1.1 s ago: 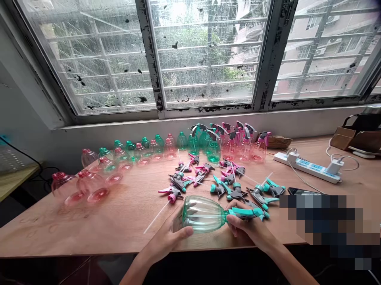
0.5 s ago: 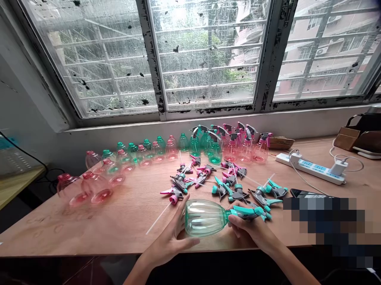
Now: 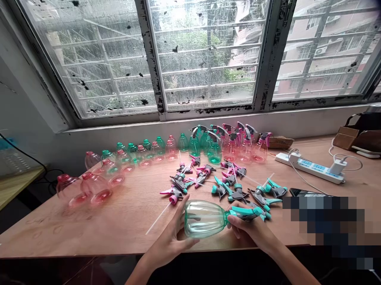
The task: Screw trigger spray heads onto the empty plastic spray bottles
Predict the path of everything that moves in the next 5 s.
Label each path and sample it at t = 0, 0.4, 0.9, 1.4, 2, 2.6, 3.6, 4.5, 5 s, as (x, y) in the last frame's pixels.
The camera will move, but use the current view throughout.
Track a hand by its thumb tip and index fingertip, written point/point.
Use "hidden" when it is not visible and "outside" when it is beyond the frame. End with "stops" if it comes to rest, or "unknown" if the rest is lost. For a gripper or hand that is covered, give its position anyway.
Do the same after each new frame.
right hand: (228, 217)/(231, 219) (228, 217)/(231, 219) (227, 217)/(232, 220) (227, 217)/(231, 221) (228, 216)/(231, 220) (227, 218)/(234, 227) (228, 216)/(231, 219) (228, 216)/(229, 217) (228, 216)/(233, 224)

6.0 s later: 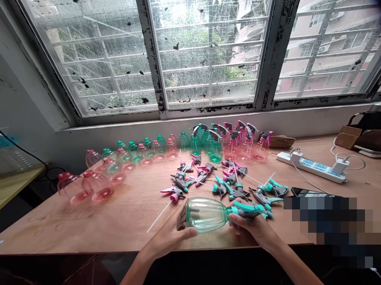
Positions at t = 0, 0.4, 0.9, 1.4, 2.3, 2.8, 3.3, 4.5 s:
left hand: (198, 232)/(193, 196) (198, 239)/(192, 194) (197, 237)/(190, 193) (196, 236)/(190, 194) (196, 240)/(188, 195) (195, 237)/(188, 195) (196, 238)/(189, 196) (193, 227)/(196, 201)
right hand: (229, 215)/(235, 223) (229, 214)/(234, 221) (229, 214)/(233, 219) (228, 216)/(231, 217) (229, 215)/(234, 225) (227, 216)/(234, 226) (227, 216)/(233, 226) (228, 219)/(228, 212)

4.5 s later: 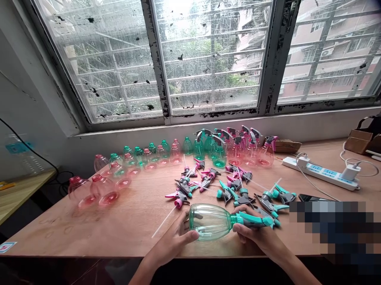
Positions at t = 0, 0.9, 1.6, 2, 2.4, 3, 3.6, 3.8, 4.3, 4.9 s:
left hand: (198, 233)/(201, 206) (201, 244)/(194, 200) (200, 244)/(193, 201) (200, 241)/(195, 202) (199, 240)/(193, 201) (201, 242)/(194, 201) (201, 244)/(193, 199) (200, 242)/(195, 202) (196, 233)/(194, 203) (200, 243)/(193, 200)
right hand: (234, 225)/(234, 218) (233, 227)/(234, 221) (232, 225)/(238, 228) (233, 226)/(237, 226) (232, 227)/(235, 223) (233, 223)/(239, 232) (233, 224)/(238, 231) (232, 227)/(237, 225) (232, 225)/(237, 228) (233, 224)/(240, 233)

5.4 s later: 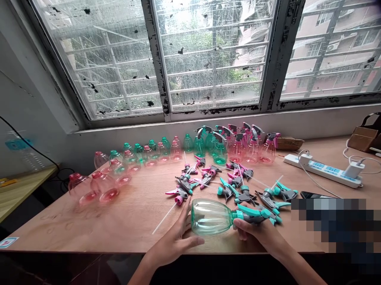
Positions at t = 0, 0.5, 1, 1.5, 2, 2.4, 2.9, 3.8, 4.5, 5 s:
right hand: (234, 221)/(238, 226) (234, 224)/(237, 221) (234, 224)/(236, 221) (233, 224)/(237, 222) (234, 223)/(238, 224) (235, 222)/(239, 229) (234, 223)/(239, 227) (234, 224)/(240, 226) (235, 221)/(240, 231) (236, 219)/(245, 234)

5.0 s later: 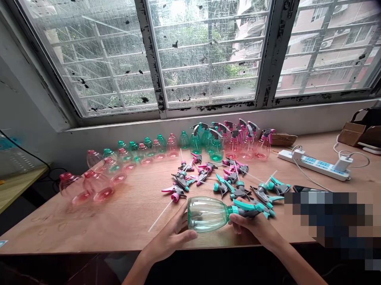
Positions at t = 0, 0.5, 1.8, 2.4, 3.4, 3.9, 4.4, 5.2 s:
green transparent bottle: (208, 215) (207, 216) (204, 222) (204, 213) (201, 222) (220, 212) (216, 149) (198, 150)
teal and gray trigger spray head: (248, 209) (248, 210) (252, 235) (253, 231) (251, 245) (267, 210) (240, 140) (199, 133)
pink and gray trigger spray head: (176, 192) (176, 192) (176, 192) (176, 192) (176, 192) (176, 192) (171, 190) (165, 209)
left hand: (196, 234)/(192, 196) (196, 235)/(190, 195) (195, 236)/(190, 200) (192, 224)/(189, 195) (195, 237)/(188, 195) (219, 243)/(211, 191) (209, 170)/(208, 163) (204, 182)/(202, 168)
right hand: (230, 214)/(238, 228) (230, 215)/(235, 230) (228, 237)/(229, 225) (227, 231)/(231, 225) (226, 243)/(226, 227) (251, 210)/(246, 214) (230, 149)/(234, 151) (197, 138)/(202, 139)

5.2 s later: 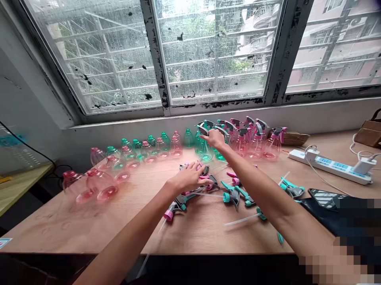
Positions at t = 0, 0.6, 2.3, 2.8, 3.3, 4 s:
pink transparent bottle: (77, 188) (77, 188) (76, 189) (126, 205) (209, 231) (200, 210)
teal and gray trigger spray head: (271, 217) (271, 217) (271, 217) (271, 217) (271, 217) (277, 200)
left hand: (211, 182)/(208, 167) (198, 173)/(198, 168) (83, 181)/(64, 174) unknown

